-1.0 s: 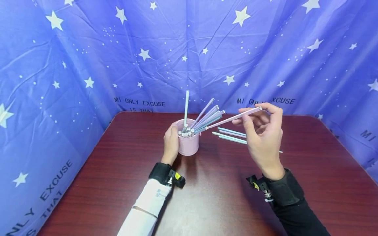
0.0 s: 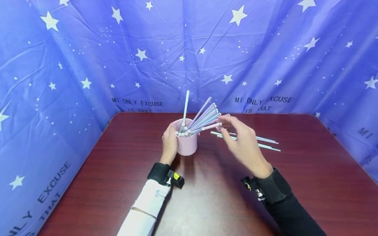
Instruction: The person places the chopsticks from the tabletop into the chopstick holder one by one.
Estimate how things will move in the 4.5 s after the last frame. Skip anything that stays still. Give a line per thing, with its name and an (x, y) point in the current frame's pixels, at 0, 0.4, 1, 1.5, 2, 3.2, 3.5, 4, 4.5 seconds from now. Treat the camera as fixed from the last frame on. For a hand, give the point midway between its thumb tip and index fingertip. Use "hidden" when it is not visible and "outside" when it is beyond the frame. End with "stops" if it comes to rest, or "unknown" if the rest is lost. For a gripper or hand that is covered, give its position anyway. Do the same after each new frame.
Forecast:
pale green chopstick: (244, 142) (244, 142) (244, 142) (244, 142) (244, 142) (242, 147) (241, 139) (250, 119) (269, 102)
right hand: (222, 124) (240, 122) (238, 119) (229, 121) (238, 130) (247, 148) (247, 141) (254, 119) (267, 102)

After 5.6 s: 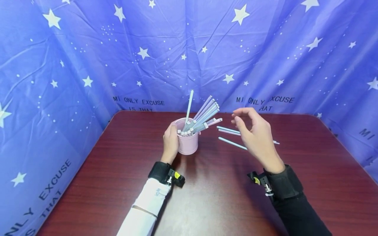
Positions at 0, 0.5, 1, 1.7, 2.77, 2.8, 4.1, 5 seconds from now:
light blue chopstick: (246, 149) (246, 149) (249, 154) (245, 130) (245, 98) (242, 99) (200, 120) hidden
lavender chopstick: (249, 136) (249, 136) (249, 136) (249, 136) (249, 136) (249, 136) (248, 137) (242, 143)
right hand: (237, 116) (236, 142) (239, 151) (248, 120) (249, 95) (247, 95) (236, 133) (234, 139)

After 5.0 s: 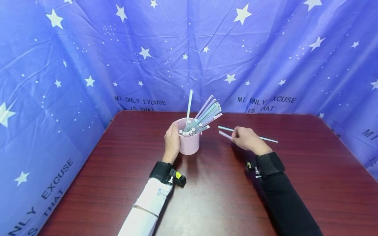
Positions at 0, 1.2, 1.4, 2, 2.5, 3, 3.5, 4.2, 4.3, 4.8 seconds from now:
lavender chopstick: (243, 144) (234, 103) (222, 108) (203, 121) hidden hidden hidden hidden hidden hidden
light blue chopstick: (248, 134) (248, 134) (248, 134) (248, 134) (248, 134) (247, 140) (241, 136) (244, 101) (246, 95) (229, 103)
right hand: (236, 139) (246, 96) (240, 99) (233, 114) (235, 131) (235, 136) (238, 132) (254, 98) (255, 94) (242, 95)

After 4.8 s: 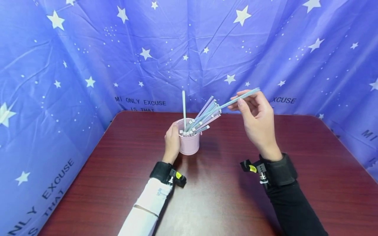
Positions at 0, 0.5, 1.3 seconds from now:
light blue chopstick: (229, 104) (203, 120) hidden
right hand: (242, 96) (239, 99) (247, 112)

